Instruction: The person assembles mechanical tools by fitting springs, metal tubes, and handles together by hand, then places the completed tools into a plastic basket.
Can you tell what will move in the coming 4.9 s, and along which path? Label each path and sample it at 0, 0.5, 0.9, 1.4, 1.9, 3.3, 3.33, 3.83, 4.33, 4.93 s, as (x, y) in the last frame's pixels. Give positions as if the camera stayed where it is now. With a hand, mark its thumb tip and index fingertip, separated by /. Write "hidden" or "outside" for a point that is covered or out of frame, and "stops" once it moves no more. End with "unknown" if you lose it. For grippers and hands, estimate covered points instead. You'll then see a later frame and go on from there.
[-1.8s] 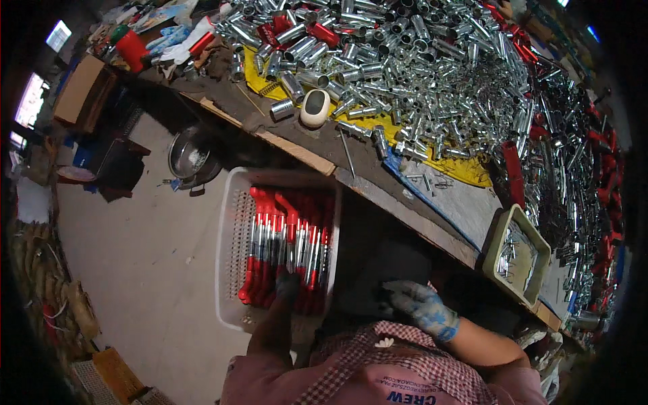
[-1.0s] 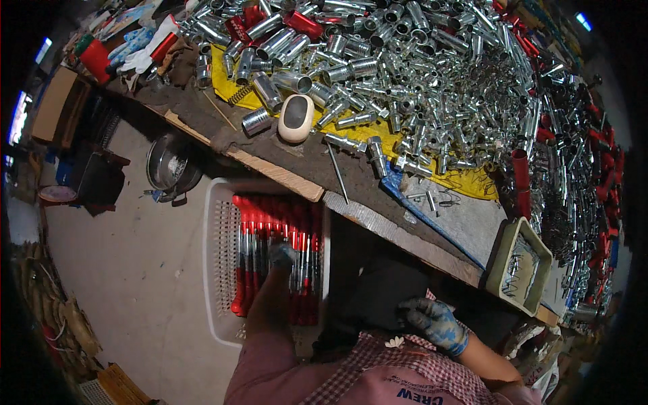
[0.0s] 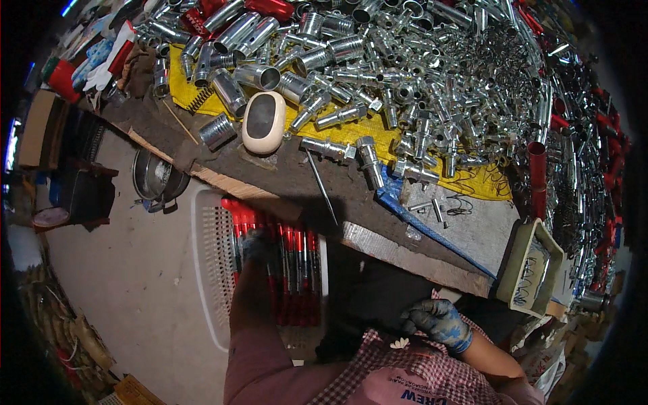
assembled tool with red handle: (250, 253) (262, 242) (257, 246) (262, 248) hidden hidden hidden hidden hidden hidden
short chrome tube: hidden hidden hidden hidden hidden hidden hidden hidden (581, 227) (529, 328)
steel plunger rod: hidden hidden hidden hidden hidden hidden hidden (601, 254) (552, 327) (522, 335)
left hand: (275, 232)/(268, 227) (283, 233)/(278, 228) (282, 240)/(284, 229) (282, 244)/(269, 234) (321, 277)/(307, 258) (533, 160)/(542, 137) (530, 147)/(537, 123) (527, 91)/(517, 80) (592, 231)/(583, 191) (531, 342)/(541, 320)
right hand: (414, 317)/(405, 316) (415, 315)/(406, 312) (414, 315)/(404, 311) (416, 317)/(406, 312) (441, 346)/(433, 329) (524, 100)/(526, 93) (526, 101)/(526, 95) (617, 242)/(605, 207) (574, 314)/(563, 290) (522, 339)/(519, 331)

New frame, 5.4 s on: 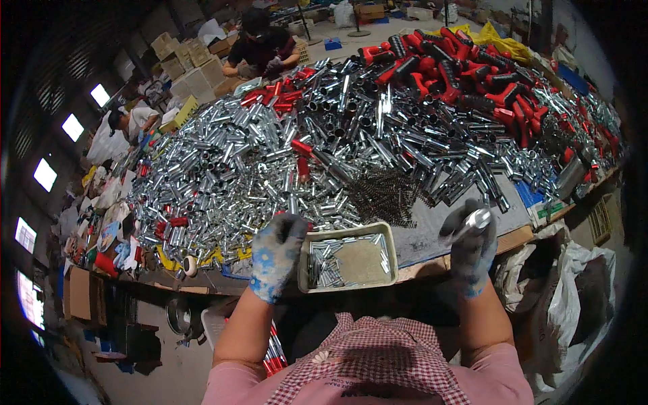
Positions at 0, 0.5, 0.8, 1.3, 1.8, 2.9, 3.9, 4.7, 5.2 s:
short chrome tube: (474, 223) (415, 206) (383, 266) (392, 284) (405, 263) hidden hidden hidden hidden
steel plunger rod: (452, 240) (428, 251) (422, 283) (414, 287) (433, 276) hidden hidden hidden hidden
long chrome outer tube: (332, 165) (332, 165) (332, 165) (332, 165) (333, 168) (381, 298) (382, 320) (363, 310) (380, 271)
left hand: (307, 227)/(299, 219) (311, 225)/(309, 218) (342, 268)/(340, 257) (381, 299)/(389, 272) (317, 168)/(323, 158) (339, 263)/(340, 248) (368, 330)/(369, 321) (351, 322)/(351, 298) (294, 231)/(302, 211)
right hand: (450, 233)/(454, 208) (418, 247)/(414, 230) (417, 290)/(410, 270) (398, 299)/(397, 260) (419, 281)/(419, 267) (385, 315)/(388, 299) (376, 333)/(376, 312) (382, 325)/(379, 290) (395, 300)/(389, 277)

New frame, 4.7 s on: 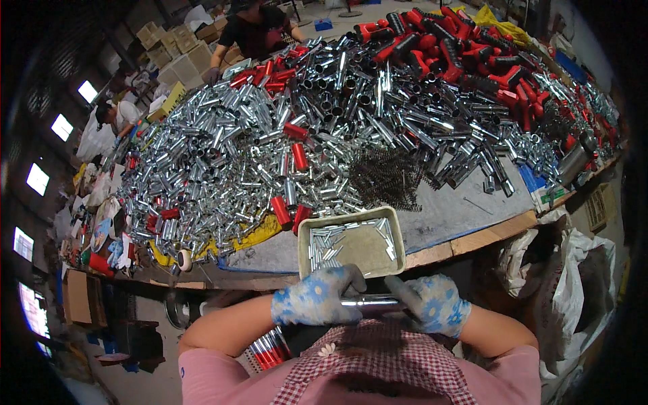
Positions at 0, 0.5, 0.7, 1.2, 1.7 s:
long chrome outer tube: (371, 303) (386, 260) (384, 260) (352, 295) (328, 310)
red cylindrical sleeve: (302, 218) (299, 222) (295, 213) (325, 263) (332, 267)
left hand: (358, 316)/(356, 289) (291, 220)/(298, 198) (289, 218)/(288, 203) (324, 275)/(339, 245) (332, 287)/(343, 278)
right hand: (390, 316)/(385, 280) (402, 289)/(395, 265) (402, 286)/(389, 271) (362, 304)/(343, 296) (415, 218)/(416, 202)

